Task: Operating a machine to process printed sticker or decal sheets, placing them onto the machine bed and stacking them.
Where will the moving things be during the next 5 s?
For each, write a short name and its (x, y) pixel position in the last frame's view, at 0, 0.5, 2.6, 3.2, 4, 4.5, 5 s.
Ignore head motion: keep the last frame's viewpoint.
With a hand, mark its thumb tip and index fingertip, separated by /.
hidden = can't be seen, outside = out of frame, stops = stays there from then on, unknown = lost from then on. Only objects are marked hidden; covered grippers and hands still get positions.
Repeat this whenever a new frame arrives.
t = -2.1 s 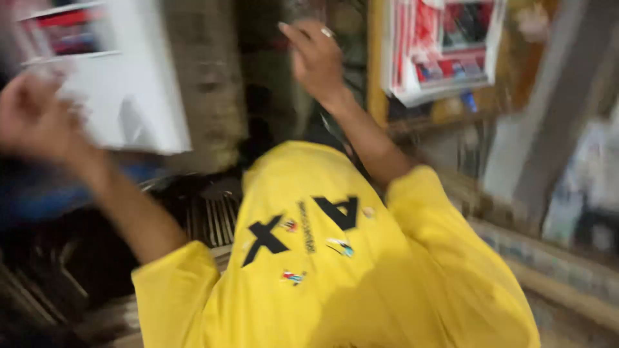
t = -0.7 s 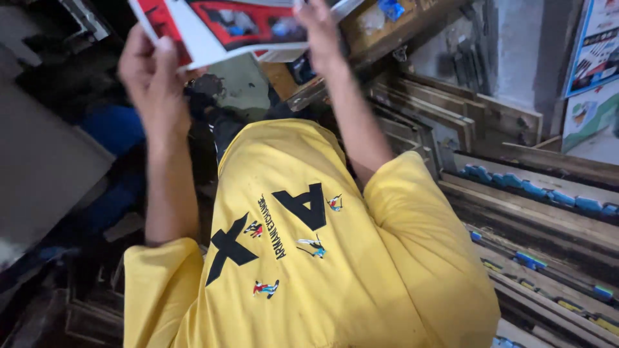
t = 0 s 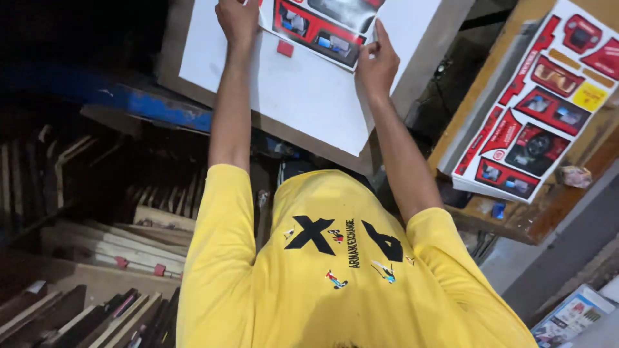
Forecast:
red and white printed sticker sheet: (542, 106) (542, 106) (303, 20) hidden hidden hidden hidden
red and white printed sticker sheet: hidden hidden (508, 113) (508, 113) (490, 186) (453, 117) outside
left hand: outside (390, 206)/(382, 186) (224, 4)/(214, 9) (381, 137)/(379, 140) (430, 155)/(417, 159) (374, 90)/(375, 95) outside
right hand: (364, 47)/(377, 20) (363, 154)/(370, 141) (339, 41)/(353, 12) (375, 193)/(379, 180) unknown

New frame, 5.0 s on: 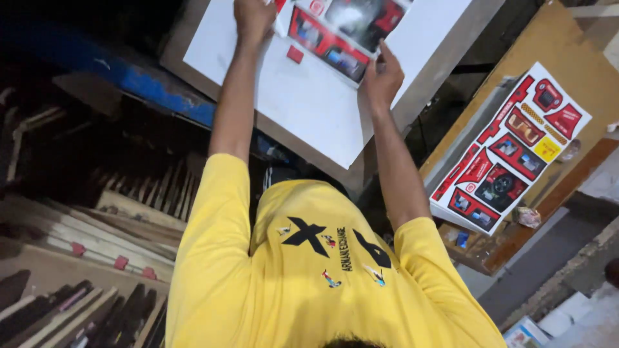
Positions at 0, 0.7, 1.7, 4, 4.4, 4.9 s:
red and white printed sticker sheet: (513, 150) (513, 150) (461, 191) hidden (367, 62) hidden
red and white printed sticker sheet: hidden hidden hidden (468, 200) (461, 145) (355, 24)
left hand: (273, 1)/(262, 10) outside (474, 191)/(463, 195) (477, 193)/(463, 196) (427, 132)/(424, 135) outside
right hand: (370, 62)/(381, 43) (383, 212)/(384, 205) (475, 216)/(477, 219) (476, 223)/(478, 226) (489, 180)/(493, 153) (382, 54)/(400, 34)

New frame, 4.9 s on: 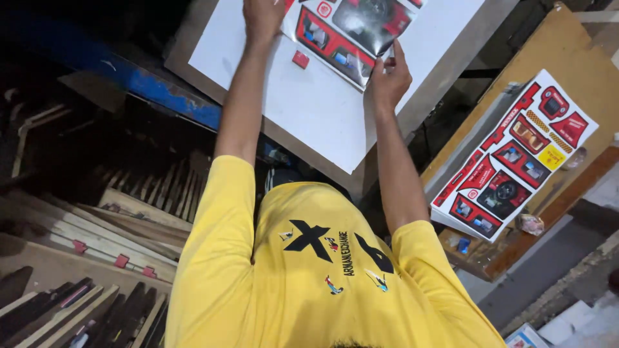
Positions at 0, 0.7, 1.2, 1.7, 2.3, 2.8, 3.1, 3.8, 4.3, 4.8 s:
red and white printed sticker sheet: (516, 155) (516, 155) (440, 187) (453, 198) (378, 57) (293, 9) hidden hidden hidden hidden
red and white printed sticker sheet: hidden hidden hidden hidden (541, 171) (541, 171) (541, 171) (505, 222) (496, 183) (373, 38)
left hand: (281, 3)/(275, 4) outside (423, 182)/(417, 178) (470, 191)/(459, 193) (316, 29)/(310, 38) (243, 11)/(241, 11) (408, 164)/(400, 175) (430, 184)/(419, 186) (474, 170)/(466, 169) (302, 15)/(297, 25)
right hand: (379, 61)/(397, 42) (381, 205)/(387, 192) (458, 244)/(464, 241) (467, 216)/(468, 217) (416, 76)/(438, 53) (397, 113)/(400, 99) (385, 206)/(384, 201) (482, 241)/(484, 239) (448, 186)/(447, 168) (390, 77)/(410, 54)

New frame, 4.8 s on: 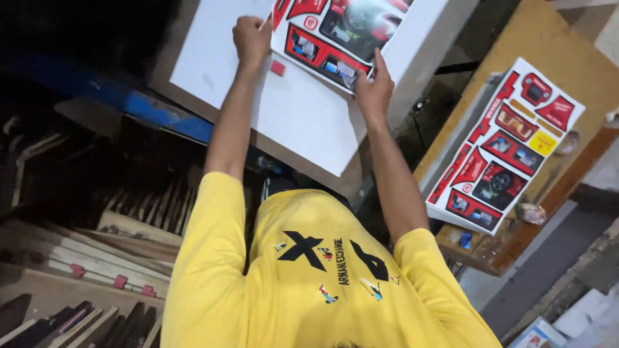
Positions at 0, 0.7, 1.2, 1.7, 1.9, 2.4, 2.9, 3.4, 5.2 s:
red and white printed sticker sheet: (506, 147) (506, 147) (448, 194) (473, 200) (454, 165) (357, 57) (276, 18) hidden hidden
red and white printed sticker sheet: hidden hidden hidden hidden (510, 143) (510, 143) (510, 143) (510, 143) (324, 28)
left hand: (271, 20)/(268, 30) (316, 102)/(314, 111) (410, 182)/(404, 182) (447, 172)/(436, 177) (458, 160)/(451, 162) (285, 39)/(284, 54) (225, 8)/(219, 11) (470, 333)/(474, 339) (255, 4)/(242, 11)
right hand: (363, 72)/(380, 48) (372, 171)/(376, 161) (424, 232)/(427, 228) unknown

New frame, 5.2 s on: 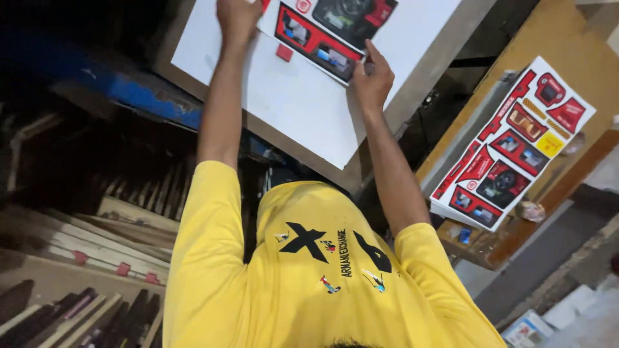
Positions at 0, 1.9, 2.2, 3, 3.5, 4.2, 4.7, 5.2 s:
red and white printed sticker sheet: (329, 29) (409, 54) hidden hidden hidden hidden hidden hidden
red and white printed sticker sheet: (515, 145) (470, 155) (385, 62) hidden hidden hidden hidden hidden
red and white printed sticker sheet: hidden (502, 206) (502, 206) (502, 206) (469, 207) (501, 197) (353, 53) (324, 38)
left hand: outside/(242, 7) (434, 124)/(423, 126) (313, 39)/(309, 46) (369, 163)/(366, 166) (419, 184)/(414, 184) (472, 180)/(463, 179) (279, 23)/(277, 26) (326, 82)/(326, 84)
right hand: (361, 63)/(373, 41) (464, 161)/(468, 140) (420, 82)/(449, 61) (385, 195)/(390, 182) (443, 235)/(450, 230) (469, 200)/(470, 182) (379, 81)/(393, 55) (395, 136)/(400, 116)

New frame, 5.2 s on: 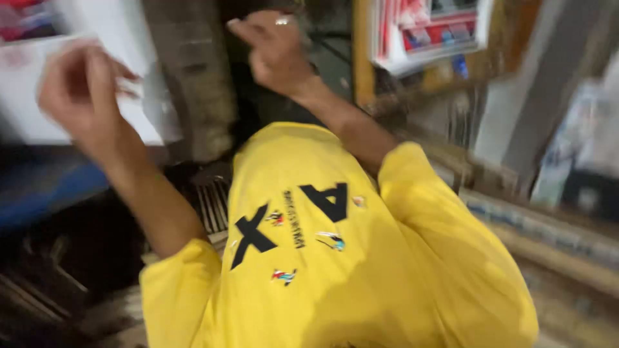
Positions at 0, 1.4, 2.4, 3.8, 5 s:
red and white printed sticker sheet: (430, 27) (401, 39) outside hidden hidden
red and white printed sticker sheet: hidden hidden (415, 22) (428, 53) hidden
left hand: (102, 62)/(112, 61) (387, 16)/(384, 22) (71, 50)/(59, 56) (369, 18)/(361, 29) (159, 80)/(157, 81)
right hand: (259, 47)/(235, 22) (409, 46)/(402, 41) (215, 47)/(195, 30) unknown

